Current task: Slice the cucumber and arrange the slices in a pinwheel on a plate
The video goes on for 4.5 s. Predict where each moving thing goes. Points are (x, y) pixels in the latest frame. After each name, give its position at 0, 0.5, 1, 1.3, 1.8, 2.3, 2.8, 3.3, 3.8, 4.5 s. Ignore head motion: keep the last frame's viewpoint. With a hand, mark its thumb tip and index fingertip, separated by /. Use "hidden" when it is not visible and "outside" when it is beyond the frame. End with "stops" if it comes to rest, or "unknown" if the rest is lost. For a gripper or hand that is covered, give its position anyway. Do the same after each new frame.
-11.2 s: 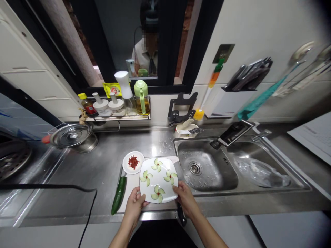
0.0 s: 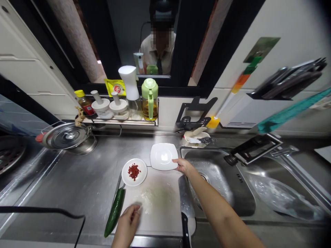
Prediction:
green cucumber: (115, 211) (115, 211) (115, 211) (115, 209) (115, 209) (150, 214) (152, 211) stops
kitchen knife with black handle: (185, 212) (185, 212) (185, 212) (185, 212) (184, 208) (178, 210) (176, 207) (173, 208) (173, 203) (175, 212)
left hand: (139, 209)/(140, 208) (139, 210)/(140, 208) (130, 207)/(132, 203) (121, 204)/(117, 198) (120, 202)/(116, 196) (157, 213)/(158, 201) (160, 210)/(163, 198) (163, 209)/(165, 201) stops

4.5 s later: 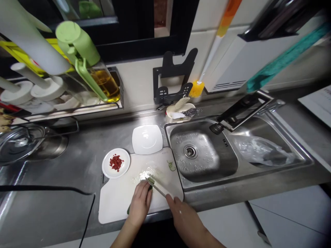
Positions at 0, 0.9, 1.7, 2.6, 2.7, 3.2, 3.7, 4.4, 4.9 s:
kitchen knife with black handle: (162, 191) (163, 190) (160, 187) (153, 180) (152, 180) (160, 185) (162, 190) (160, 188) (156, 184)
right hand: (180, 208)/(168, 196) (182, 207)/(169, 197) (176, 201)/(166, 196) (164, 189)/(159, 189) (163, 189)/(158, 188) (177, 200)/(166, 191) (181, 205)/(169, 198) (178, 203)/(167, 198) (171, 198)/(163, 191)

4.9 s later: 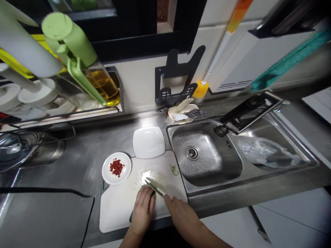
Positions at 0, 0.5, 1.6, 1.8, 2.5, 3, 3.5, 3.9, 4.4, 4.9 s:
kitchen knife with black handle: (159, 192) (155, 187) (165, 199) (165, 199) (160, 193) (157, 190) (155, 188) (158, 188) (164, 200) (163, 199)
right hand: (176, 206)/(166, 198) (168, 198)/(161, 193) (185, 215)/(173, 207) (185, 215)/(173, 207) (178, 208)/(168, 201) (171, 202)/(164, 197) (167, 198)/(161, 195) (172, 204)/(163, 193) (184, 221)/(171, 209) (184, 220)/(171, 208)

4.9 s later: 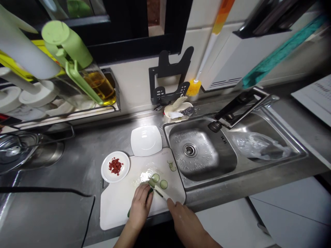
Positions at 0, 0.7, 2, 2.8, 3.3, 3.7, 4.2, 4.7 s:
kitchen knife with black handle: (161, 194) (158, 191) (160, 185) (162, 195) (161, 193) (158, 191) (155, 186) (153, 190)
right hand: (181, 211)/(169, 202) (176, 205)/(165, 197) (175, 202)/(165, 191) (181, 213)/(169, 204) (179, 210)/(168, 201) (174, 206)/(165, 199) (168, 197)/(161, 193) (164, 199)/(157, 198)

